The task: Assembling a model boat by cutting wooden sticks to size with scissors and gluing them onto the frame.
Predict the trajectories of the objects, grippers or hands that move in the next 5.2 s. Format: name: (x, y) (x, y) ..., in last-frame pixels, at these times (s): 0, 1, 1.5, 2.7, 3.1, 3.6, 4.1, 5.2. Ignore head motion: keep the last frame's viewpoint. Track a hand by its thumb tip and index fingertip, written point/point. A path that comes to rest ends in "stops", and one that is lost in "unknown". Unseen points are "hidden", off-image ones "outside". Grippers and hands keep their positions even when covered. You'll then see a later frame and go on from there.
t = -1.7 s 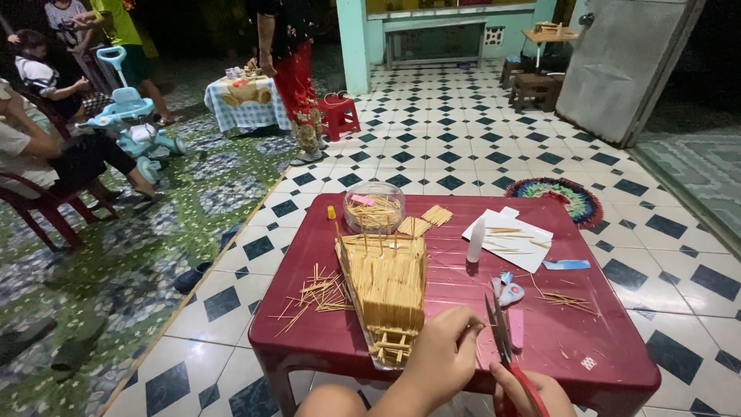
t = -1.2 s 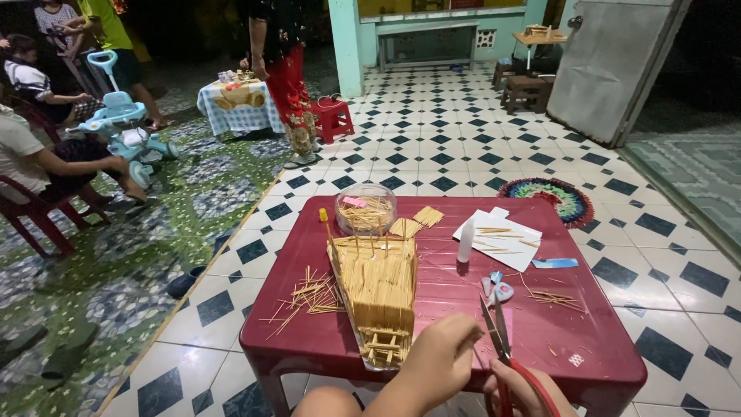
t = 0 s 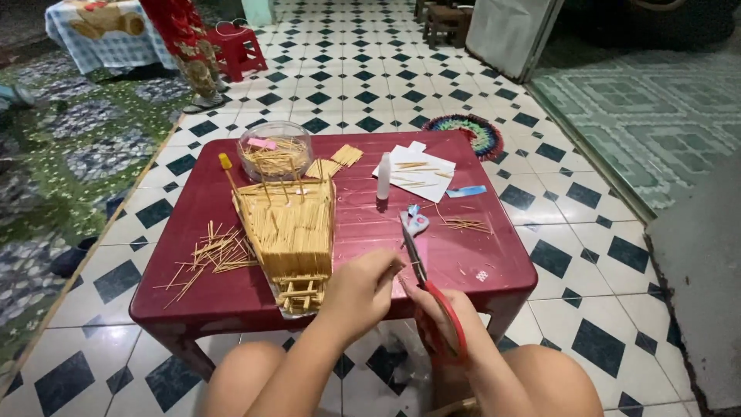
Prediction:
red-handled scissors: (423, 283) (419, 287) (414, 289) (414, 292) (417, 289) (430, 280) (453, 269) (413, 292)
thin wooden toothpick: (408, 264) (381, 251) (392, 254) (391, 258) (394, 263) (389, 257) (414, 281) (392, 266)
left hand: (387, 275)/(397, 274) (377, 255)/(383, 262) (387, 262)/(391, 272) (384, 266)/(389, 263) (379, 275)/(398, 266) (382, 259)/(388, 265) (411, 285)/(412, 281) (389, 270)/(390, 280)
right hand: (408, 285)/(428, 324) (423, 282)/(395, 312) (402, 293)/(393, 320) (396, 291)/(407, 330) (400, 289)/(408, 327) (418, 278)/(421, 320) (416, 279)/(426, 280) (402, 298)/(410, 331)

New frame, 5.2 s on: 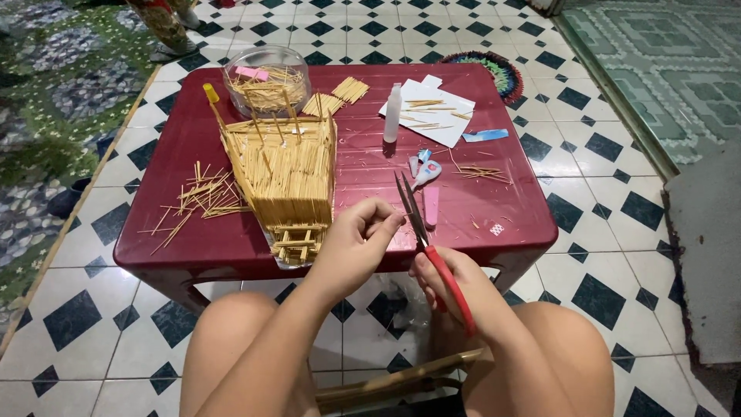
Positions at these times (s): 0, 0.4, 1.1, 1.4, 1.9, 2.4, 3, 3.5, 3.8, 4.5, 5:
red-handled scissors: (425, 246) (424, 246) (418, 250) (431, 237) (420, 247) (419, 249) (420, 248) (425, 250) (424, 245) (470, 220) (462, 221)
left hand: (399, 220)/(400, 232) (395, 219)/(399, 229) (397, 216)/(398, 228) (399, 215)/(405, 227) (393, 209)/(403, 220) (393, 213)/(404, 222) (399, 213)/(407, 224) (398, 216)/(408, 226) (399, 220)/(410, 227) (219, 198)/(221, 173) (191, 187)/(174, 180)
right hand: (413, 251)/(419, 287) (415, 250)/(417, 281) (406, 254)/(417, 284) (414, 253)/(421, 273) (410, 249)/(403, 280) (401, 255)/(406, 289) (408, 247)/(398, 281) (407, 255)/(412, 290) (410, 251)/(418, 288) (469, 216)/(437, 247) (460, 217)/(436, 246)

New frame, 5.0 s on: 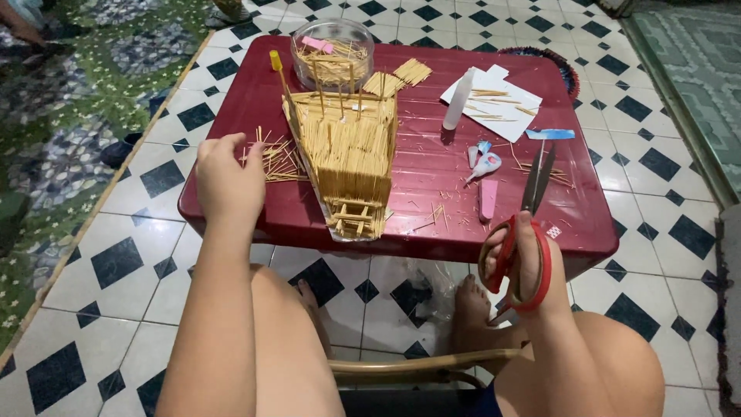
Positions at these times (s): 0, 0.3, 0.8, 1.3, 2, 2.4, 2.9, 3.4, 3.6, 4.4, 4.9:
red-handled scissors: (524, 218) (596, 203) (593, 162) (561, 157) (551, 159) (529, 173) (506, 194) (492, 207) (490, 208) (485, 208) (486, 214)
thin wooden toothpick: hidden hidden hidden hidden hidden (486, 197) (472, 195) (465, 185) (462, 184) (459, 183) (461, 191)
left hand: (260, 149)/(244, 140) (209, 158)/(215, 147) (350, 220)/(372, 220) (461, 263)/(489, 278) (467, 247)/(487, 245) (490, 208)/(486, 189) (473, 196)/(470, 193) (465, 189)/(458, 188) (462, 187)/(455, 188) (458, 187)/(455, 187) (456, 194)/(460, 195)
right hand: (524, 213)/(491, 240) (566, 199)/(551, 222) (588, 192)/(599, 187) (558, 178)/(571, 179) (544, 179)/(558, 178) (486, 197)/(498, 194) (483, 206)/(495, 214) (473, 225)/(492, 235) (476, 229)/(491, 237) (474, 233)/(488, 239) (478, 231)/(482, 238)

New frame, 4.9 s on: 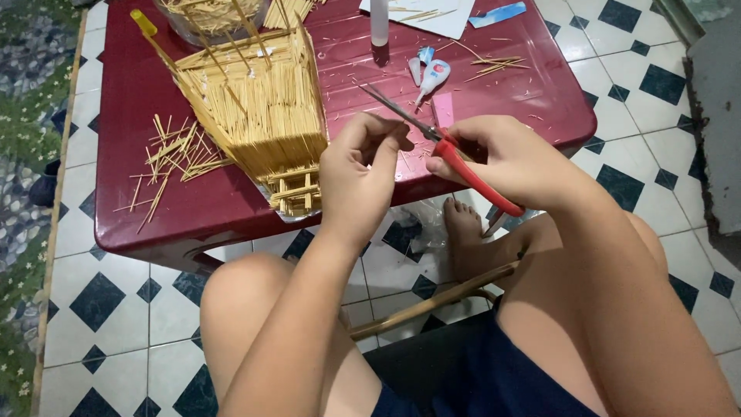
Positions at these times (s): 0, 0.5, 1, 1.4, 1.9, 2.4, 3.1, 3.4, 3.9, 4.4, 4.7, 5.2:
red-handled scissors: (440, 141) (440, 132) (437, 131) (407, 156) (405, 153) (412, 143) (485, 75) (540, 35) (589, 8) (531, 37) (520, 46) (483, 82)
thin wooden toothpick: (403, 124) (403, 120) (374, 101) (334, 92) (351, 89) (362, 86) (211, 146) hidden hidden hidden hidden hidden
left hand: (398, 129)/(403, 130) (397, 122)/(403, 126) (373, 102)/(373, 90) (321, 93)/(313, 91) (341, 92)/(340, 91) (354, 93)/(347, 91) (206, 152)/(195, 161) (96, 148)/(96, 149) (56, 169)/(84, 168) (120, 183)/(116, 160) (245, 187)/(236, 165) (420, 162)/(423, 129)
right hand: (435, 166)/(443, 171) (434, 158)/(446, 169) (427, 137)/(433, 180) (400, 165)/(396, 192) (396, 163)/(386, 190) (395, 154)/(395, 184) (490, 76)/(446, 124) (552, 40)/(493, 77) (546, 23)/(552, 52) (542, 68)/(546, 70) (535, 73)/(536, 69) (439, 134)/(455, 122)

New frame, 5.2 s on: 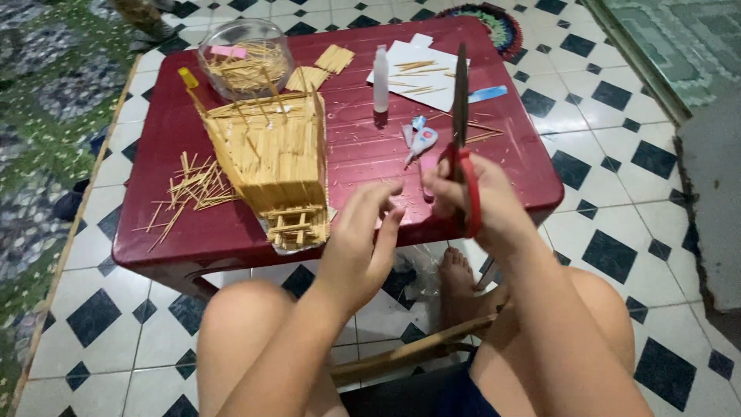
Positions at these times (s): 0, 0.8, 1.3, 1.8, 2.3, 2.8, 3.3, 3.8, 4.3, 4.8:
red-handled scissors: (459, 149) (415, 182) (413, 198) (410, 200) (417, 195) (406, 202) (391, 211) (391, 207) (395, 204) (461, 145)
thin wooden toothpick: (421, 176) (363, 178) (375, 180) (373, 177) (371, 171) (341, 168) (335, 171) (349, 175) (349, 175) (332, 184)
left hand: (399, 208)/(403, 183) (363, 175)/(372, 165) (376, 182)/(384, 187) (371, 180)/(377, 183) (368, 175)/(377, 179) (339, 169)/(338, 166) (340, 169)/(331, 171) (361, 175)/(351, 174) (360, 171)/(355, 174) (347, 180)/(341, 180)
right hand: (421, 187)/(436, 178) (393, 205)/(407, 204) (400, 220)/(402, 219) (395, 220)/(406, 228) (404, 209)/(418, 225) (406, 203)/(381, 236) (385, 221)/(366, 243) (382, 214)/(377, 244) (371, 206)/(389, 240) (459, 143)/(435, 183)

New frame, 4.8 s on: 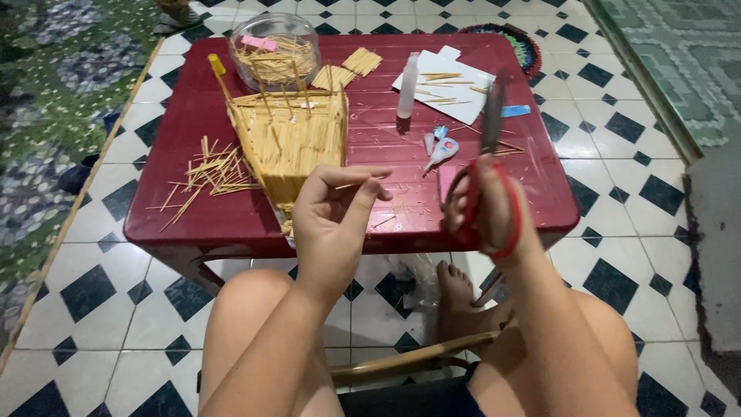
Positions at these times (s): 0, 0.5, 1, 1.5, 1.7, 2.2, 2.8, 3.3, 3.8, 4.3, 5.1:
red-handled scissors: (486, 160) (588, 108) (546, 112) (514, 129) (518, 129) (526, 127) (516, 133) (509, 132) (502, 135) (491, 140) (492, 132)
left hand: (377, 181)/(370, 180) (152, 171)/(153, 153) (209, 184)/(195, 165) (196, 171)/(188, 160) (183, 173)/(177, 161) (170, 174)/(176, 160) (172, 175)/(179, 162) (187, 177)/(185, 165) (193, 175)/(192, 161) (210, 184)/(214, 178) (382, 222)/(390, 219)
right hand: (485, 157)/(455, 195) (559, 106)/(557, 132) (514, 141)/(532, 141) (509, 150)/(529, 147) (509, 152)/(530, 148) (522, 147)/(528, 160) (513, 156)/(522, 159) (506, 155)/(519, 150) (496, 155)/(511, 150) (502, 154)/(514, 158) (499, 153)/(505, 153)

